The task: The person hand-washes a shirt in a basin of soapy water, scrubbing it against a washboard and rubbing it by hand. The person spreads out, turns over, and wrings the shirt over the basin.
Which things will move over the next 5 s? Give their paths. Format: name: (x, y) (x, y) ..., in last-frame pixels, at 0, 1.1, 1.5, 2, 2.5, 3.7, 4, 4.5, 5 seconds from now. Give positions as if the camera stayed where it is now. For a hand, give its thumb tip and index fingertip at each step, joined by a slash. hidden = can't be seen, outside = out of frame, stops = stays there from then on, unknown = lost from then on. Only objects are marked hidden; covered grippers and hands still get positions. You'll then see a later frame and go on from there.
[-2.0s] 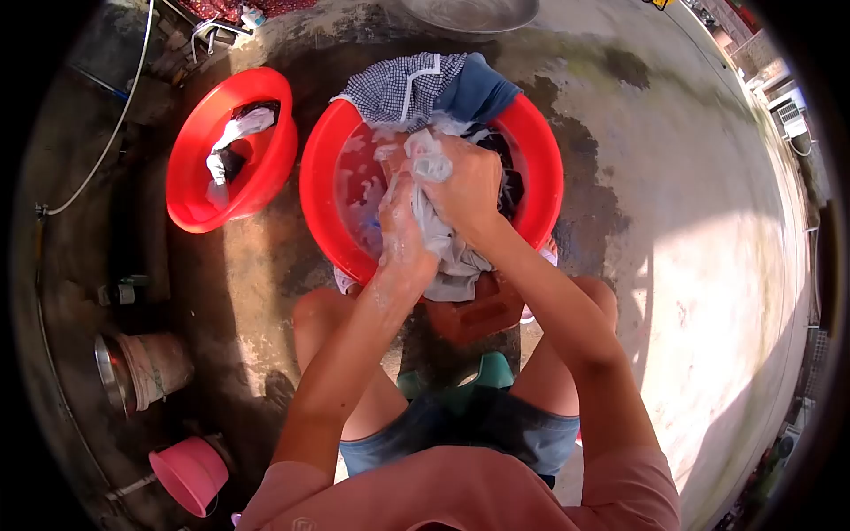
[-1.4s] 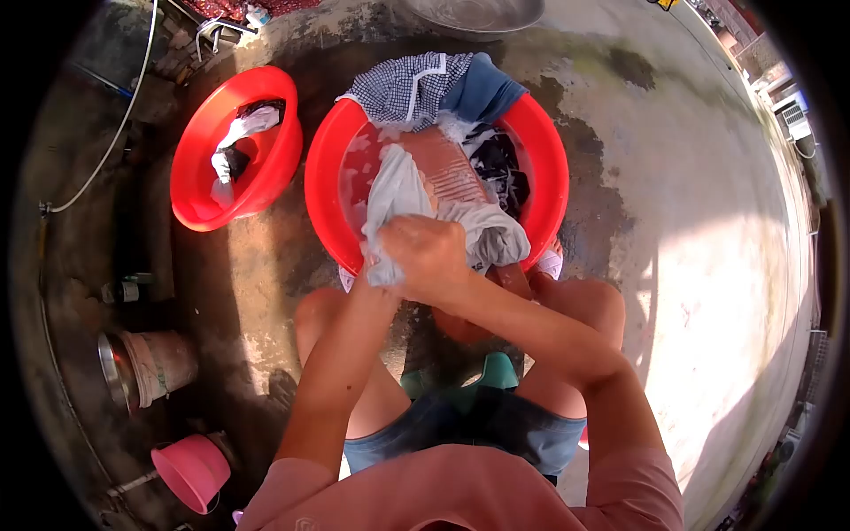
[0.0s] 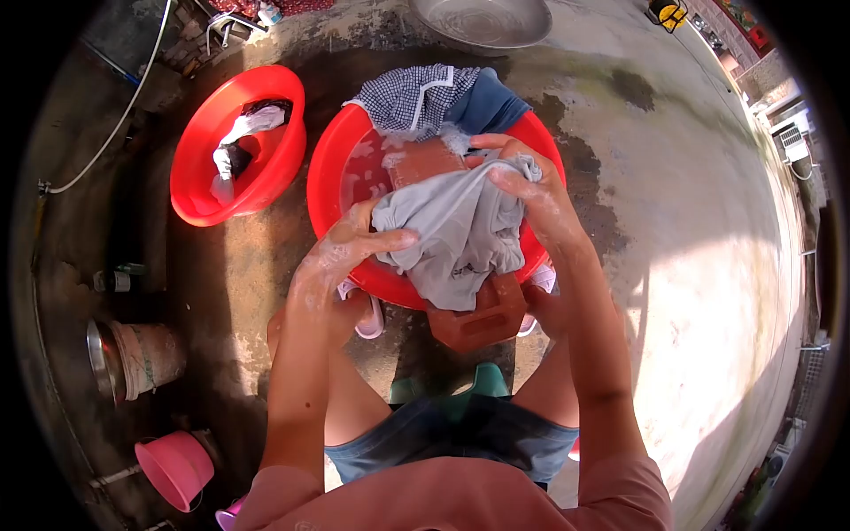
light grey shirt: (458, 228) (463, 241) (453, 238) (456, 228) (446, 229) (445, 228) (445, 218) (466, 231) (437, 234)
left hand: (413, 232)/(414, 204) (426, 192)/(439, 188) (402, 176)/(437, 178) (359, 174)/(386, 166) (397, 200)/(408, 180) (365, 168)/(398, 166) (317, 172)/(360, 165) (399, 247)/(417, 165) (376, 175)/(402, 165)
right hand: (488, 173)/(494, 174) (415, 218)/(423, 215) (461, 153)/(474, 161) (560, 169)/(517, 154) (510, 182)/(489, 168) (493, 177)/(491, 179) (557, 160)/(549, 145) (555, 158)/(546, 133) (457, 217)/(446, 202)

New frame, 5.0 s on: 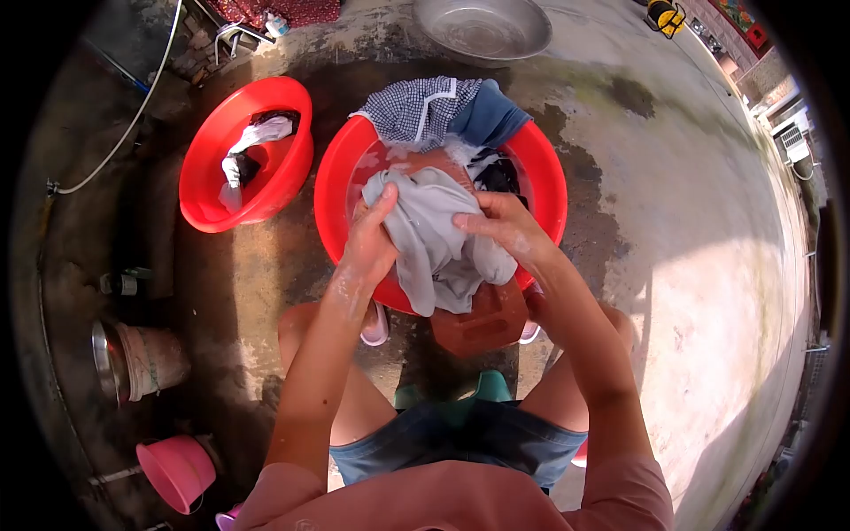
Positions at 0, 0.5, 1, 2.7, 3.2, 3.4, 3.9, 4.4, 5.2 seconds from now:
light grey shirt: (438, 236) (462, 223) (436, 235) (367, 182) (375, 218) (372, 207) (433, 238) (395, 214) (374, 213)
left hand: (381, 180)/(405, 172) (423, 198)/(451, 187) (388, 178)/(414, 171) (380, 200)/(374, 184) (372, 214)/(376, 205) (333, 210)/(328, 184) (331, 222)/(311, 200) stops
right hand: (457, 220)/(447, 207) (419, 195)/(436, 205) (442, 236)/(424, 217) (366, 239)/(373, 212) (375, 233)/(374, 226) (401, 206)/(395, 201) (457, 213)/(460, 198) (405, 232)/(391, 221) (368, 169)/(362, 165)

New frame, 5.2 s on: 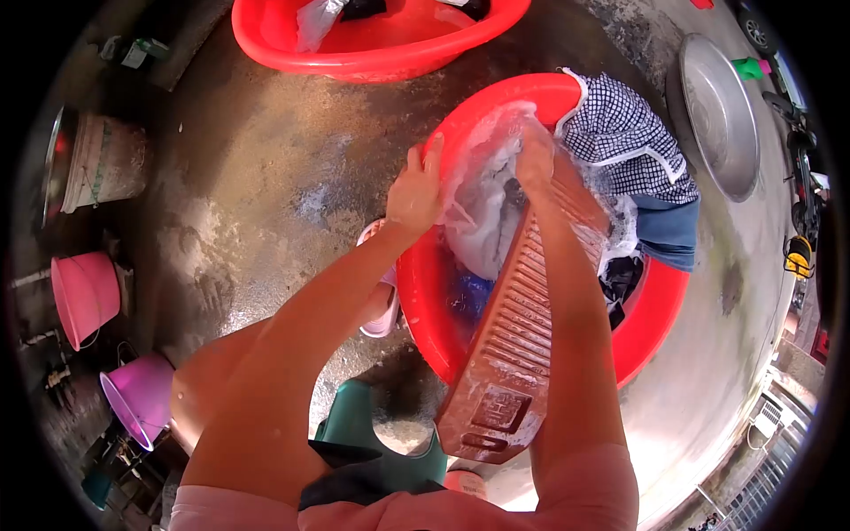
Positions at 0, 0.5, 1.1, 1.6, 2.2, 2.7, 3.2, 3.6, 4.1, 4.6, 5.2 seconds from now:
light grey shirt: (485, 206) (610, 354) (528, 368) (529, 335) (528, 157) (497, 251) (471, 224) (480, 223) (735, 488) (646, 404) (553, 355)
left hand: (434, 187)/(434, 136) (432, 184)/(436, 137) (435, 180)/(439, 135) (437, 184)/(441, 138) (437, 183)/(440, 137) (434, 185)/(438, 138) (437, 185)/(440, 135) (439, 186)/(440, 135) (597, 398)/(612, 293) (644, 415)/(667, 398) (573, 358)/(576, 325)
right hand: (527, 152)/(523, 137) (629, 489)/(620, 476) (521, 364)/(534, 347) (533, 298)/(551, 290) (489, 200)/(502, 182) (513, 225)/(509, 207) (469, 259)/(464, 255) (450, 271)/(452, 261) unknown

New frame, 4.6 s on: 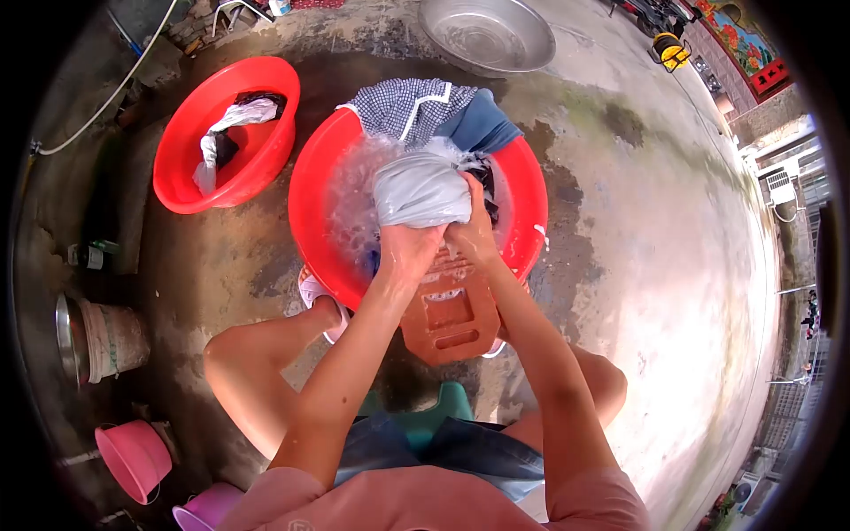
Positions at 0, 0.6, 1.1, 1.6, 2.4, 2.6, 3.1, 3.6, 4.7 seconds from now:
light grey shirt: (422, 190) (425, 247) (428, 231) (438, 281) (434, 265) (449, 244) (460, 326) (508, 386) (454, 520)
left hand: (390, 186)/(417, 173) (426, 233)/(428, 221) (424, 194)/(420, 196) (434, 285)/(431, 284) (411, 243)/(420, 245) (423, 219)/(431, 213) (588, 126)/(576, 31) (82, 63)/(145, 48) (557, 470)/(524, 422)
right hand: (445, 210)/(461, 182) (430, 233)/(442, 223) (431, 198)/(439, 202) (443, 284)/(448, 285) (473, 264)/(463, 265) (512, 263)/(498, 259) (604, 228)/(611, 196) (781, 251)/(756, 174) (623, 480)/(658, 428)

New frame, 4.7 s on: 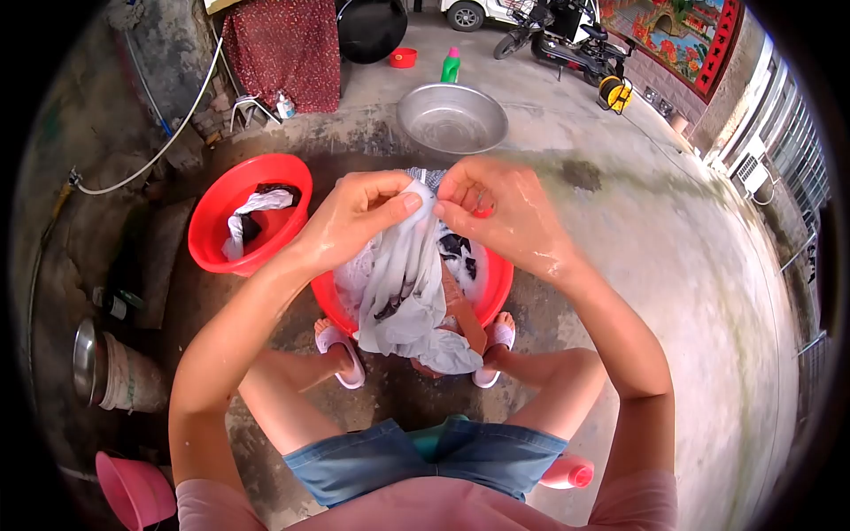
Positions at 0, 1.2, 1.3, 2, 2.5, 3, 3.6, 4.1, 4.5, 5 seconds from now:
light grey shirt: (409, 285) (365, 203) (365, 229) (400, 226) (443, 257) (424, 279) (426, 298) (422, 302) (421, 280) (425, 274)
left hand: (420, 201)/(419, 213) (329, 58)/(346, 34) (360, 64)/(377, 39) (360, 191)/(357, 181) (409, 211)/(405, 217) (403, 231)/(411, 235) (404, 218)/(410, 227) (396, 226)/(408, 230) (390, 217)/(406, 230) (409, 228)/(410, 246)
right hand: (449, 206)/(460, 194) (457, 126)/(475, 121) (406, 145)/(427, 127) (440, 51)/(424, 75) (482, 179)/(490, 190) (443, 219)/(445, 229) (385, 252)/(385, 251) (388, 243)/(392, 252) (419, 215)/(423, 230) (439, 217)/(443, 222)

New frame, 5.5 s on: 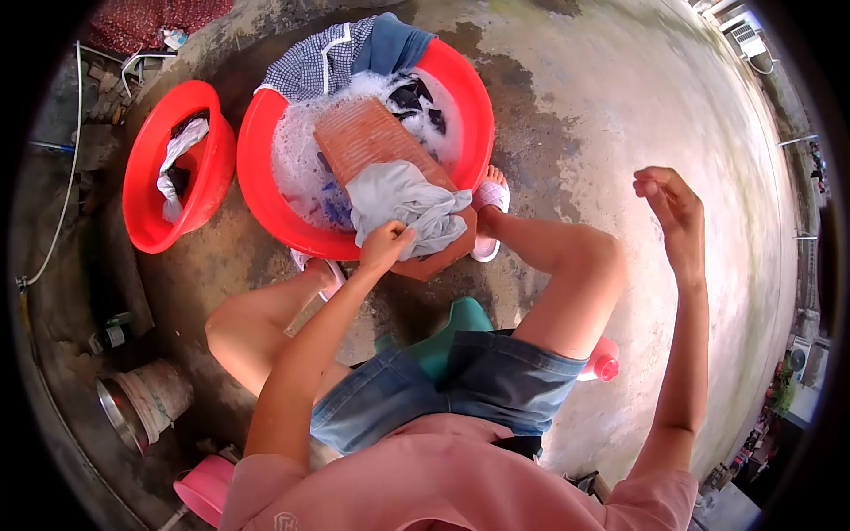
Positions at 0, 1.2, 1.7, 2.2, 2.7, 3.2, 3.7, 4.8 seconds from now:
light grey shirt: (405, 206) hidden (400, 225) (383, 212) (363, 217) stops
small green soap bottle: (120, 320) (120, 320) (120, 320) (120, 320) (120, 320) (120, 320) (120, 320) (104, 303)

